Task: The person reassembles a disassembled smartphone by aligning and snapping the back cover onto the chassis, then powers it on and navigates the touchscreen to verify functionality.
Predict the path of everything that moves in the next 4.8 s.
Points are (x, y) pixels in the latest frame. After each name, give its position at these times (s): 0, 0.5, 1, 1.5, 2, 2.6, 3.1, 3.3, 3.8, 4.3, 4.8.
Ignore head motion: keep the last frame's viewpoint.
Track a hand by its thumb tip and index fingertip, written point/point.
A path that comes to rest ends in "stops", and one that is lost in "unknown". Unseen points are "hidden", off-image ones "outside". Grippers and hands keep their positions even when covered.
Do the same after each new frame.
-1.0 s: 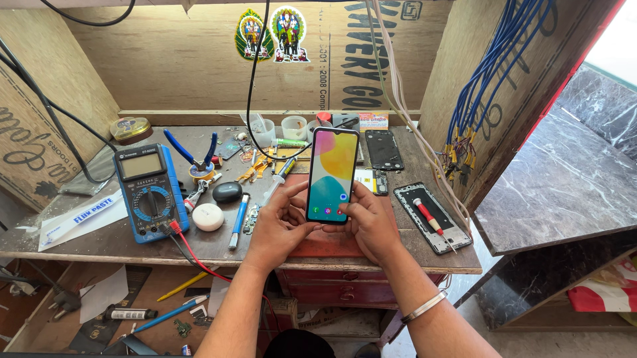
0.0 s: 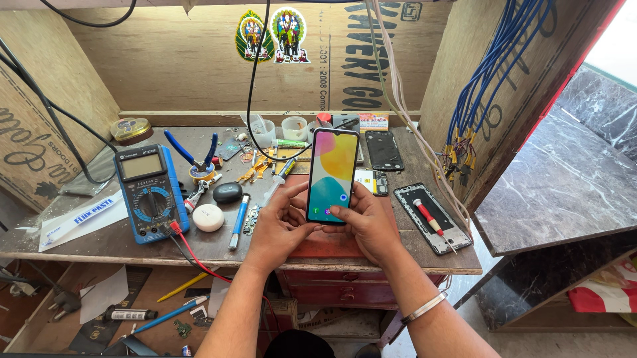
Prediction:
left hand: (321, 228)/(310, 184) (322, 230)/(310, 185) (321, 230)/(310, 185) (322, 229)/(310, 185) (324, 240)/(322, 196) (323, 237)/(326, 203) (321, 224)/(320, 207) (320, 225)/(320, 207) (319, 224)/(319, 208) stops
right hand: (334, 207)/(333, 185) (347, 201)/(333, 184) (341, 200)/(332, 185) (348, 196)/(333, 184) (317, 213)/(343, 175) (326, 216)/(353, 174) (318, 222)/(356, 171) (318, 224)/(355, 172) (317, 224)/(356, 171) (314, 224)/(355, 172) (311, 223)/(347, 175)

